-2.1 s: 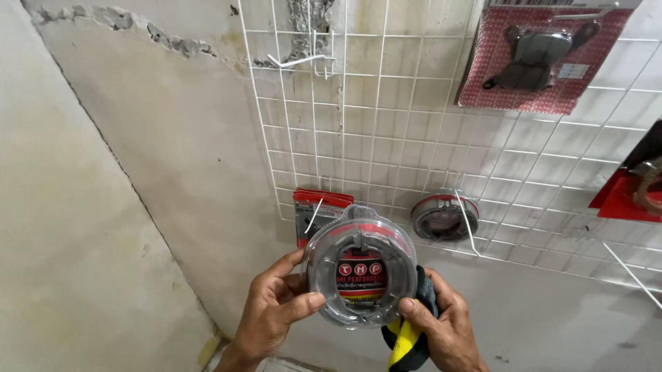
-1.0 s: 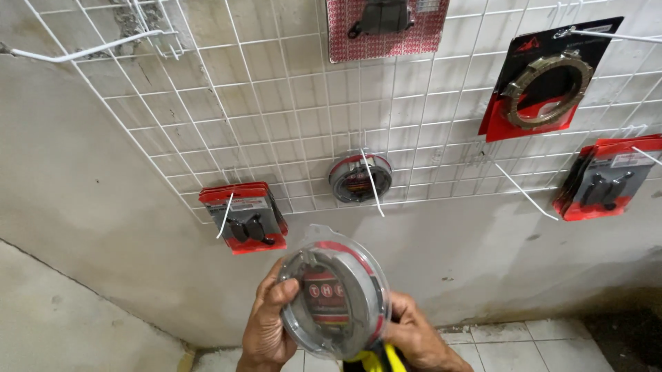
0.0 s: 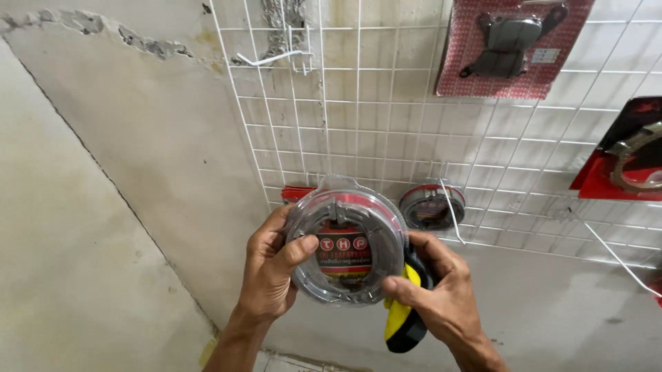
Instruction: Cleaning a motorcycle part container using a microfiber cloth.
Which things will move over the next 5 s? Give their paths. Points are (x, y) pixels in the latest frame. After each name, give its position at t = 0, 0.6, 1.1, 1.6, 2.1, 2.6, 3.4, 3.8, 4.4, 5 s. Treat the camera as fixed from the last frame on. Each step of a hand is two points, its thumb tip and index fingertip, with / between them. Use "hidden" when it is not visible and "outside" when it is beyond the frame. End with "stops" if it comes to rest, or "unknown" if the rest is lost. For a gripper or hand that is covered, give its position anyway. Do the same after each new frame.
round clear brake shoe package: (345, 248) (341, 189) (295, 154) (281, 137) (282, 135) (279, 135) (302, 111) (308, 106) (307, 105) (306, 98)
yellow and gray microfiber cloth: (407, 308) (391, 258) (359, 225) (345, 208) (342, 206) (338, 202) (331, 171) (333, 164) (340, 172) (371, 280)
left hand: (310, 246)/(316, 208) (192, 152)/(224, 85) (143, 87)/(232, 27) (130, 91)/(227, 22) (146, 87)/(232, 28) (161, 90)/(231, 29) (266, 103)/(256, 81) (279, 108)/(269, 94) (277, 105)/(266, 92) (273, 109)/(263, 98)
right hand: (383, 287)/(390, 239) (385, 216)/(390, 177) (346, 179)/(353, 142) (334, 161)/(340, 128) (334, 161)/(341, 128) (327, 158)/(335, 130) (318, 127)/(331, 113) (322, 122)/(337, 110) (339, 129)/(364, 121) (367, 266)/(376, 242)

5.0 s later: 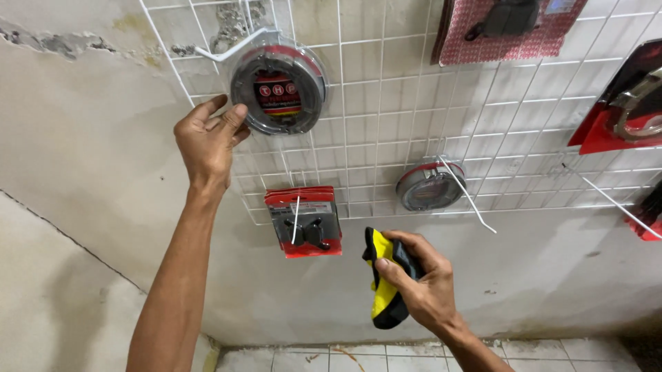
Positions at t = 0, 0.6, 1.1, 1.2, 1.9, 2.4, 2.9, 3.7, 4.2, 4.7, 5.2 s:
round clear brake shoe package: (430, 186) (430, 186) (430, 186) (430, 186) (450, 186) (452, 192) (466, 206) (490, 263) (502, 277) (509, 287) (521, 340)
yellow and gray microfiber cloth: (388, 279) (462, 259) (462, 234) (463, 235) (464, 232) (470, 235) (491, 255) (523, 325) (536, 345) (550, 359) outside
left hand: (242, 109)/(226, 97) (366, 241)/(365, 215) (414, 201)/(391, 179) (413, 198)/(392, 178) (413, 198)/(385, 178) (409, 199)/(390, 180) (417, 215)/(398, 191) (430, 279)/(412, 244) (436, 291)/(414, 255) (436, 301)/(417, 264) outside/(455, 308)
right hand: (381, 265)/(385, 237) (469, 235)/(474, 210) (460, 203)/(474, 183) (459, 203)/(474, 182) (461, 196)/(476, 178) (466, 196)/(473, 184) (478, 212)/(484, 197) (512, 282)/(505, 262) (523, 298)/(512, 279) (536, 312)/(523, 290) (551, 352)/(524, 324)

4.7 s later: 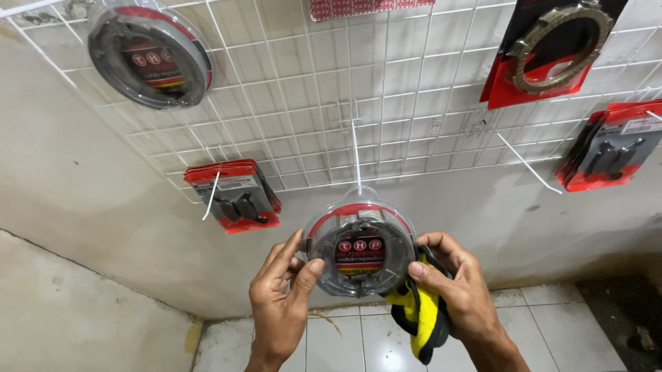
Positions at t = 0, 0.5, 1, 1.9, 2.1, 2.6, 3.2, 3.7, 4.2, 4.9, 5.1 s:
round clear brake shoe package: (360, 249) (366, 297) (384, 315) (372, 335) (375, 321) (371, 307) (378, 287) (395, 293) (402, 299) (416, 315) (429, 321)
yellow and gray microfiber cloth: (424, 310) (435, 342) (478, 334) (442, 342) (447, 319) (495, 345) (403, 306) (425, 319) (440, 313) (441, 315) (458, 311)
left hand: (318, 267)/(306, 233) (344, 341)/(337, 272) (365, 332)/(372, 299) (353, 344)/(358, 321) (357, 328)/(363, 307) (358, 316)/(365, 293) (362, 305)/(378, 303) (387, 310)/(400, 304) (401, 307)/(418, 304) (412, 310)/(427, 308) (419, 313)/(435, 303)
right hand: (415, 269)/(411, 250) (428, 304)/(413, 281) (501, 319)/(484, 301) (457, 328)/(430, 326) (456, 331)/(449, 315) (533, 347)/(526, 357) (381, 335)/(379, 306) (403, 359)/(395, 334) (413, 334)/(409, 302) (423, 346)/(453, 289) (454, 312)/(455, 286)

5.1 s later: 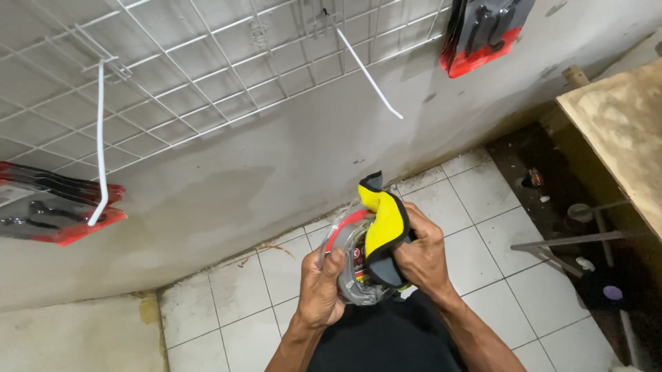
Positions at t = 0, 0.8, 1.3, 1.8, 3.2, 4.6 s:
round clear brake shoe package: (355, 256) (355, 254) (353, 261) (350, 263) (338, 249) (355, 271)
yellow and gray microfiber cloth: (385, 232) (388, 229) (380, 232) (378, 228) (404, 255) (399, 248)
left hand: (340, 255)/(360, 232) (322, 245)/(348, 240) (339, 264)/(359, 248) (347, 275)/(353, 240) (312, 265)/(322, 236) (345, 285)/(354, 264)
right hand: (381, 234)/(377, 207) (391, 237)/(389, 218) (376, 238)/(374, 218) (386, 243)/(375, 241) (402, 267)/(392, 264) (387, 251)/(388, 224)

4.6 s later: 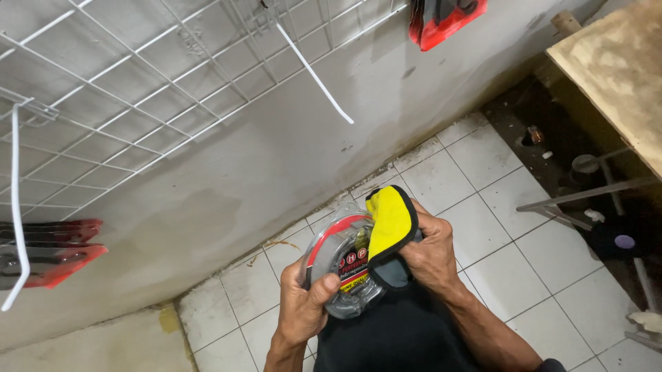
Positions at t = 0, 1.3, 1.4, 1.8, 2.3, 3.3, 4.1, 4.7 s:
round clear brake shoe package: (346, 262) (352, 268) (351, 271) (350, 272) (360, 302) (327, 225) (364, 271) (375, 289)
yellow and gray microfiber cloth: (391, 231) (378, 230) (378, 234) (372, 231) (354, 240) (371, 280) (400, 217) (391, 238)
left hand: (336, 280)/(346, 255) (337, 269)/(351, 248) (335, 271)/(350, 255) (335, 271)/(350, 250) (358, 284)/(356, 273) (314, 256)/(301, 215) (338, 287)/(357, 260) (369, 304)/(380, 282)
right hand: (379, 236)/(377, 208) (372, 236)/(369, 225) (375, 239)/(370, 232) (372, 242)/(371, 237) (358, 277)/(343, 262) (377, 271)/(366, 266) (402, 235)/(393, 235) (389, 258)/(382, 234)

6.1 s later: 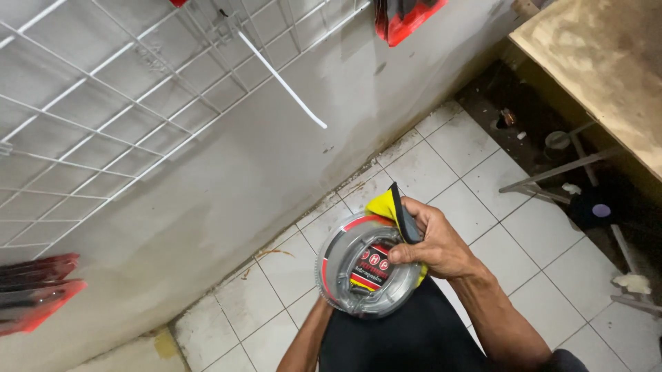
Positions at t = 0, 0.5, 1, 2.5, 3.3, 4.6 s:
round clear brake shoe package: (369, 266) (382, 267) (384, 239) (360, 215) (335, 195) (340, 196)
yellow and gray microfiber cloth: (395, 213) (410, 217) (418, 192) (413, 200) (435, 205) (377, 219)
right hand: (381, 264)/(379, 225) (408, 259)/(390, 225) (411, 227)/(396, 196) (417, 182)/(410, 192) (446, 232)/(442, 241) (368, 255)/(361, 216)

